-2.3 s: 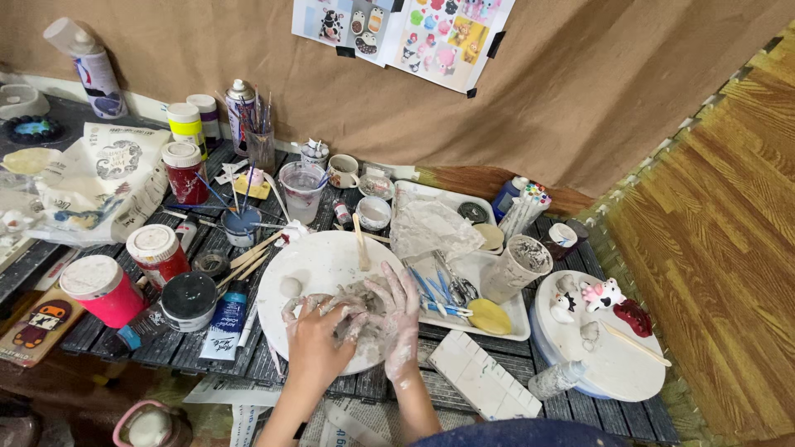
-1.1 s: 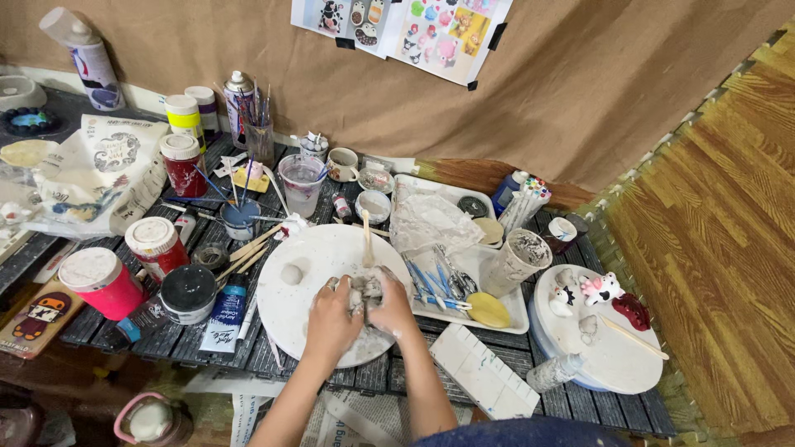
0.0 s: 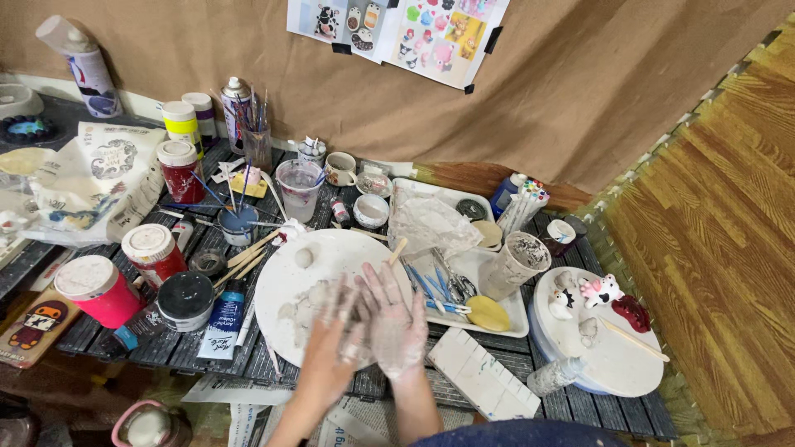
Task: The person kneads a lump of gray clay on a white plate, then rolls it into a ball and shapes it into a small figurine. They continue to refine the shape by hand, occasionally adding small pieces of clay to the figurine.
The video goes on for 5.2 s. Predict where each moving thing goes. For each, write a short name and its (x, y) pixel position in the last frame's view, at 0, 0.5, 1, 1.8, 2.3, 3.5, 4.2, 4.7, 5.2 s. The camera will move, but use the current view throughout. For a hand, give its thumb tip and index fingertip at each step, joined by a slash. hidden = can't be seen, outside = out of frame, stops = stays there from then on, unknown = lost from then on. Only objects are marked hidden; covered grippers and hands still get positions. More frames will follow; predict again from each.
large lump of gray clay: (316, 313) (316, 313) (316, 313) (316, 313) (316, 313) (316, 313) (357, 307) (347, 302) (346, 291)
left hand: (365, 327)/(354, 285) (378, 309)/(372, 262) (321, 281)/(328, 263) (281, 267)/(345, 252) (251, 271)/(336, 236) (276, 249)/(351, 240) (348, 294)/(342, 279) (348, 299)/(342, 283) (344, 280)/(340, 277)
right hand: (422, 291)/(381, 263) (377, 299)/(366, 261) (371, 283)/(359, 275) (365, 283)/(366, 278) (327, 321)/(338, 282) (364, 290)/(366, 277) (387, 272)/(378, 272) (352, 277)/(353, 278) (352, 270)/(356, 284)

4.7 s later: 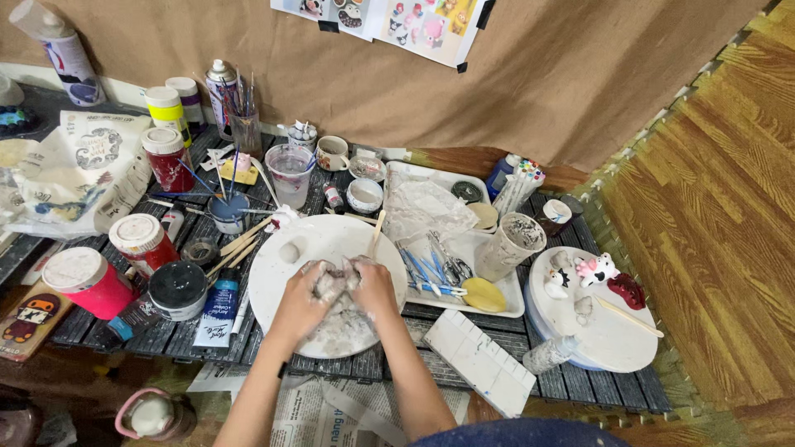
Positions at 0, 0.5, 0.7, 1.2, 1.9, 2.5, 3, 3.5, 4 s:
left hand: (341, 286)/(335, 271) (337, 268)/(334, 264) (342, 274)/(334, 267) (342, 272)/(338, 274) (307, 279)/(311, 258) (402, 320)/(398, 275) (356, 238)/(365, 216) (326, 274)/(330, 251) (341, 298)/(315, 262)
right hand: (345, 264)/(347, 265) (346, 257)/(351, 271) (346, 256)/(351, 272) (348, 263)/(350, 272) (432, 280)/(415, 240) (413, 280)/(389, 245) (351, 286)/(346, 270) (372, 279)/(374, 266) (349, 291)/(365, 269)

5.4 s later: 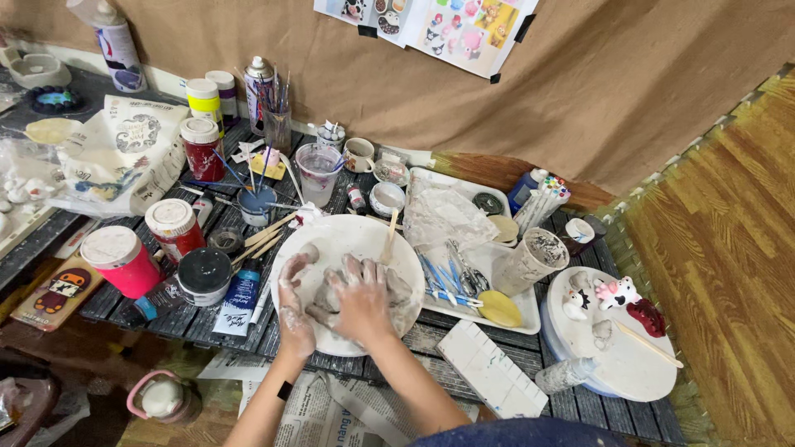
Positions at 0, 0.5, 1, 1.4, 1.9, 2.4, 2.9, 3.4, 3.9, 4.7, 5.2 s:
large lump of gray clay: (358, 288) (362, 290) (355, 294) (355, 294) (355, 294) (381, 283) (371, 285) (376, 286) (383, 291) (383, 291) (370, 296)
left hand: (289, 305)/(297, 257) (294, 294)/(294, 265) (260, 317)/(293, 272) (256, 312)/(334, 287) (405, 357)/(400, 306) (388, 313)/(398, 281) (375, 303)/(366, 277) (374, 298)/(368, 274) (381, 311)/(377, 271) (355, 309)/(359, 282) (359, 339)/(373, 310)
right hand: (314, 316)/(330, 271) (315, 297)/(333, 279) (365, 284)/(373, 252) (419, 307)/(409, 279) (414, 309)/(392, 274) (431, 298)/(387, 270) (472, 300)/(424, 262) (473, 300)/(425, 263) (447, 307)/(441, 309) (389, 289)/(391, 282) (371, 272)/(369, 268)

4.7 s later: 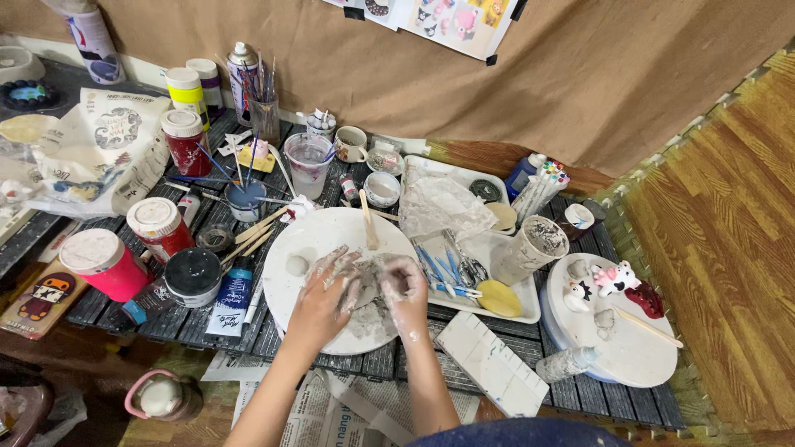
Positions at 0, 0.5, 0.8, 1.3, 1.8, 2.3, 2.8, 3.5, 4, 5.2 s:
large lump of gray clay: (368, 281) (366, 286) (362, 283) (376, 272) (376, 273) (367, 286) (365, 283) (377, 263) stops
small gray clay ball: (296, 264) (296, 264) (296, 264) (296, 264) (296, 264) (296, 264) (296, 264) (296, 264) (307, 296) (352, 339)
left hand: (352, 299)/(355, 272) (358, 328)/(371, 299) (366, 329)/(377, 306) (268, 280)/(320, 236) (281, 274)/(322, 235) (259, 273)/(297, 238) (256, 272)/(296, 244) (300, 303)/(287, 272) (317, 308)/(306, 283) (352, 358)/(346, 330)
right hand: (386, 277)/(387, 270) (367, 261)/(365, 257) (379, 252)/(376, 247) (367, 274)/(366, 267) (360, 283)/(361, 273) (354, 290)/(360, 267) (359, 285)/(358, 261) (391, 285)/(393, 266) (365, 313)/(376, 277) (359, 352)/(364, 322)

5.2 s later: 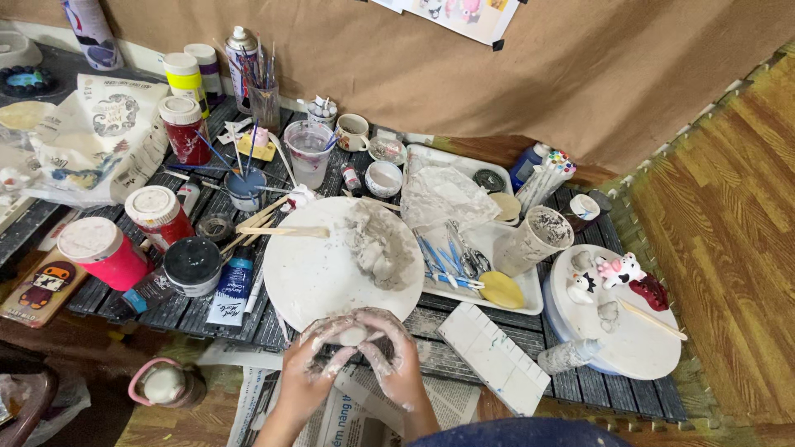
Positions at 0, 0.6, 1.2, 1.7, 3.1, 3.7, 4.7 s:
small gray clay ball: (352, 335) (354, 338) (354, 336) (361, 338) (357, 342) (365, 347) (358, 349)
left hand: (351, 351)/(345, 322) (350, 350)/(344, 334) (351, 357)/(347, 320) (361, 362)/(351, 328) (358, 359)/(345, 329) (365, 364)/(360, 340) (369, 366)/(355, 334)
right hand: (358, 344)/(363, 314) (367, 344)/(359, 321) (367, 342)/(367, 322) (351, 357)/(361, 322) (359, 355)/(362, 336) stops

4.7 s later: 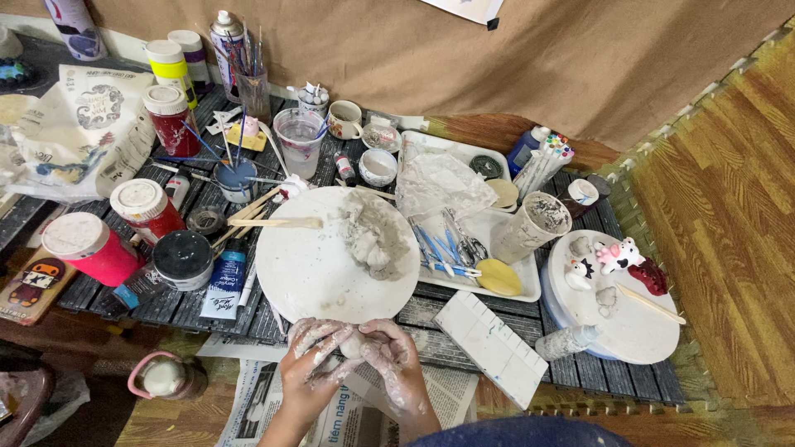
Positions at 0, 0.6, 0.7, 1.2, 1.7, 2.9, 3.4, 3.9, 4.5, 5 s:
small gray clay ball: (352, 344) (352, 337) (353, 341) (350, 336) (351, 349) (313, 304) (333, 308) (333, 308) (333, 308) (356, 300)
left hand: (364, 359)/(349, 327) (351, 355)/(349, 316) (349, 357)/(352, 319) (359, 356)/(355, 314) (359, 367)/(355, 323) (326, 329)/(315, 287) (337, 324)/(330, 295) (342, 314)/(340, 302) (334, 328)/(329, 291) (330, 333)/(351, 298)
right hand: (365, 347)/(364, 329) (364, 339)/(365, 321) (365, 344)/(364, 321) (363, 343)/(365, 323) (363, 353)/(371, 322) (365, 317)/(361, 307) (373, 308)/(369, 301) (373, 311)/(370, 305) (352, 321)/(367, 289) (362, 317)/(367, 289)

